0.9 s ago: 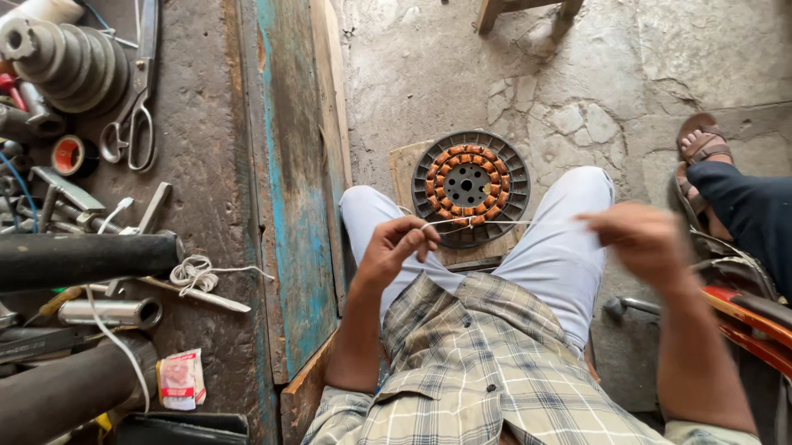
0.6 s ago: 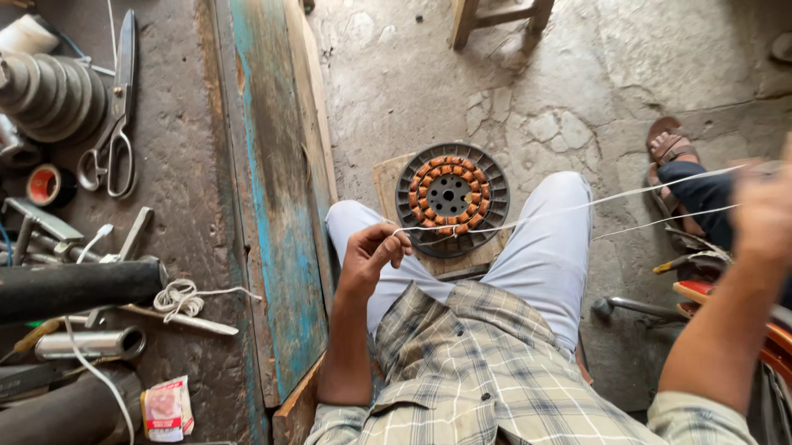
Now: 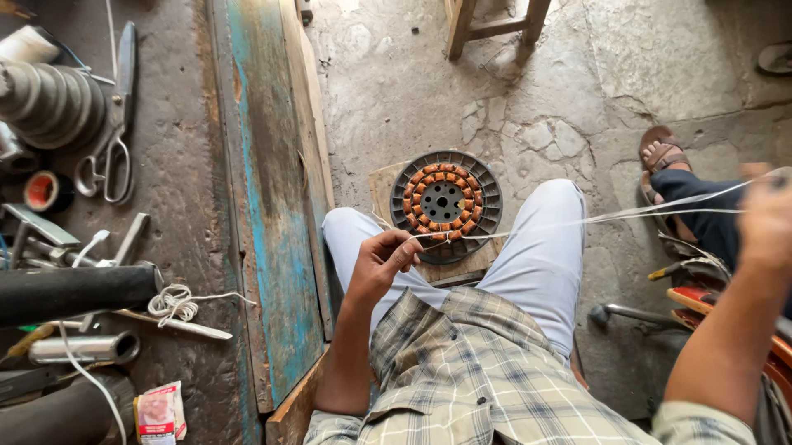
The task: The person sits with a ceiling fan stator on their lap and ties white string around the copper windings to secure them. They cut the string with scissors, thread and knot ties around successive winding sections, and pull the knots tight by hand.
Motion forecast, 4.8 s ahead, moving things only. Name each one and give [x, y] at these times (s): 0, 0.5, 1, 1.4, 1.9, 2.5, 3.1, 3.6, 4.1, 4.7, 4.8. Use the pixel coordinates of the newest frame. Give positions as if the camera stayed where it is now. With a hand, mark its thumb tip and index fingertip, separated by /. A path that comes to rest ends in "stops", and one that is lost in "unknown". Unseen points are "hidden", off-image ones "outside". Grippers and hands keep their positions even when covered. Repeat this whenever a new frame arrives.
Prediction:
long white string: [582, 221] [568, 205] [488, 238] [477, 239] [557, 228] [576, 227] [555, 221] [555, 215] [487, 233] [483, 241] [523, 226]
left hand: [413, 246]/[420, 248] [413, 245]/[421, 249] [413, 249]/[420, 254] [414, 248]/[423, 255] [401, 245]/[405, 242] [404, 242]/[407, 232] [412, 237]/[417, 232] [414, 238]/[419, 233] stops
right hand: [705, 180]/[737, 151] [669, 190]/[680, 176] [579, 228]/[552, 215] [501, 238]/[514, 182] [688, 197]/[730, 167] [719, 189]/[726, 172] unknown

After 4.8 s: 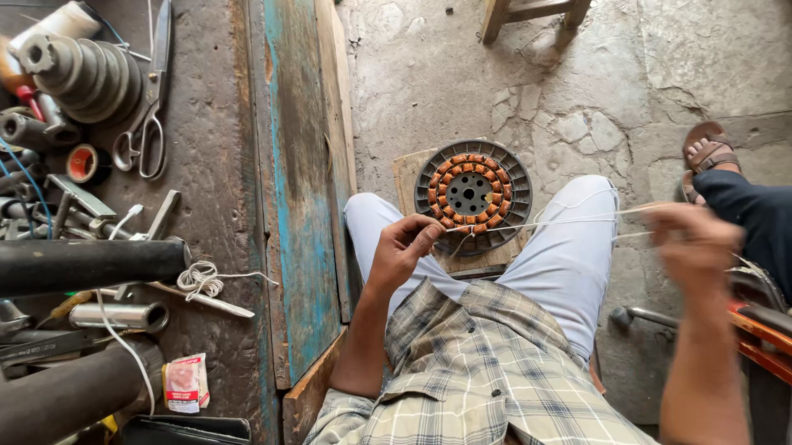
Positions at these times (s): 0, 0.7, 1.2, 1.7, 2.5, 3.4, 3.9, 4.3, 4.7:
long white string: [551, 222] [552, 224] [507, 235] [491, 218] [488, 212] [527, 265] [536, 225] [484, 259] [480, 243]
left hand: [436, 232]/[443, 229] [445, 234]/[450, 230] [462, 236]/[470, 227] [450, 216]/[448, 200] [481, 243]/[477, 231] stops
right hand: [668, 204]/[646, 209] [666, 208]/[652, 209] [524, 249]/[529, 233] [485, 252]/[485, 244] [482, 229]/[484, 219] [573, 292]/[569, 284] [496, 265]/[507, 236] [478, 295]/[477, 281] [516, 263]/[500, 284]

